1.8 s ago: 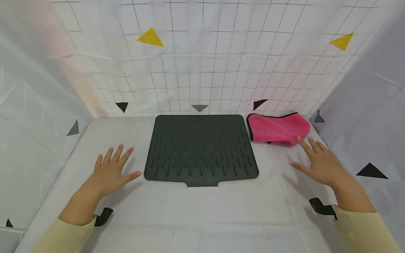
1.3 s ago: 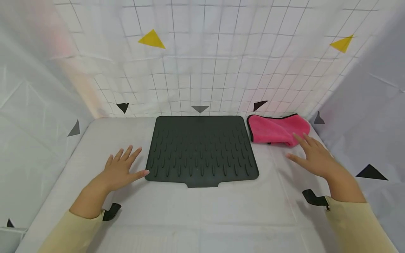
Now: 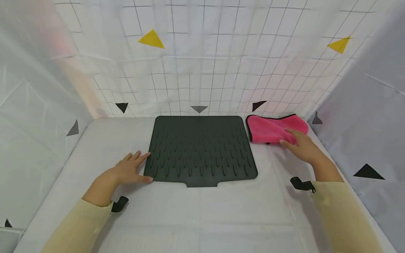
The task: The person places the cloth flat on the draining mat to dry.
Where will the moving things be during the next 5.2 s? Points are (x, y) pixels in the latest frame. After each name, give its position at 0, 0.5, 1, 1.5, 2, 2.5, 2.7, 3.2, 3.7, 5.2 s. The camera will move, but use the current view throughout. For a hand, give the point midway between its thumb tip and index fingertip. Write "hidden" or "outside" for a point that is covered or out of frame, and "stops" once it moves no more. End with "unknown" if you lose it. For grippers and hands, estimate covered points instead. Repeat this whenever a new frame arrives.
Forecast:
pink cloth with black trim: (277, 130) (277, 130) (277, 130) (277, 130) (276, 133) (273, 136) (273, 136) (274, 136) (269, 134) (217, 124)
right hand: (287, 135) (286, 135) (284, 137) (284, 138) (285, 137) (285, 133) (286, 130) (289, 125) (284, 117) (224, 102)

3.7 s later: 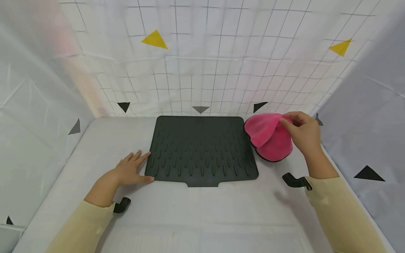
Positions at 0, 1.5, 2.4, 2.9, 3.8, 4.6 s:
pink cloth with black trim: (270, 135) (219, 124) (208, 142) stops
right hand: (286, 118) (226, 103) (208, 124) (208, 130) (216, 127) (230, 134)

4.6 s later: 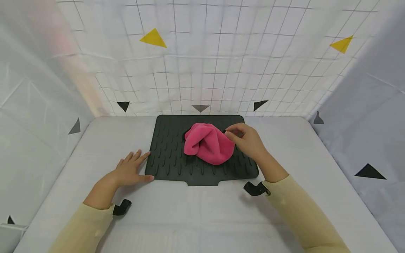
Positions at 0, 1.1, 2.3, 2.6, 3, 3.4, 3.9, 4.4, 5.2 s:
right hand: (230, 133) (239, 140) (235, 144) (234, 144) (234, 142) (239, 136) (246, 125) (244, 125) (240, 140)

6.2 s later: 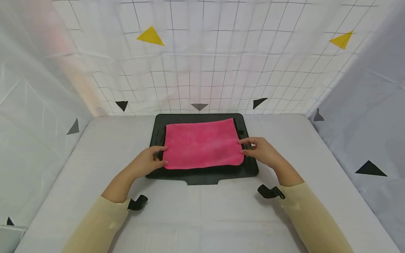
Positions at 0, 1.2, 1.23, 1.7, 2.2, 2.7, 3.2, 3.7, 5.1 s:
left hand: (172, 156) (174, 162) (174, 162) (172, 152) (170, 135) (170, 128) (173, 126) (175, 129) (178, 134)
right hand: (243, 148) (242, 158) (242, 158) (243, 155) (244, 135) (241, 123) (237, 122) (237, 125) (237, 132)

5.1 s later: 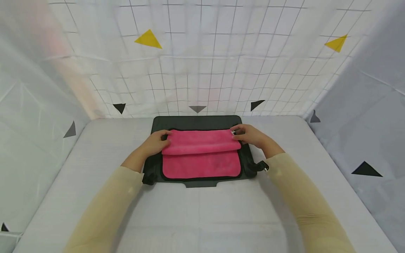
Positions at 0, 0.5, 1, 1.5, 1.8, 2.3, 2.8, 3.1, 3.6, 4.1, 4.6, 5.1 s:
left hand: (176, 136) (174, 128) (173, 124) (173, 124) (174, 125) (175, 126) (176, 128) (174, 134) (173, 149) (174, 163) (175, 165) (174, 166)
right hand: (235, 134) (237, 127) (236, 121) (235, 123) (234, 124) (233, 125) (232, 126) (236, 131) (235, 141) (238, 155) (241, 154) (240, 158)

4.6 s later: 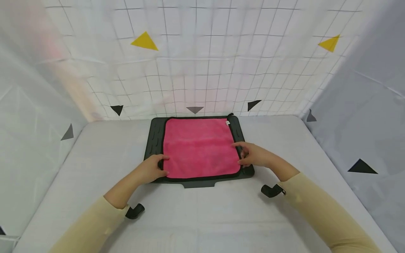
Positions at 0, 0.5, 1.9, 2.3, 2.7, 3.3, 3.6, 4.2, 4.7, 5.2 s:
left hand: (173, 165) (172, 167) (192, 149) (199, 154) (197, 155) (185, 152) (179, 155) unknown
right hand: (238, 154) (237, 158) (213, 147) (204, 151) (212, 151) (226, 146) (229, 148) (235, 159) (235, 148) (230, 135)

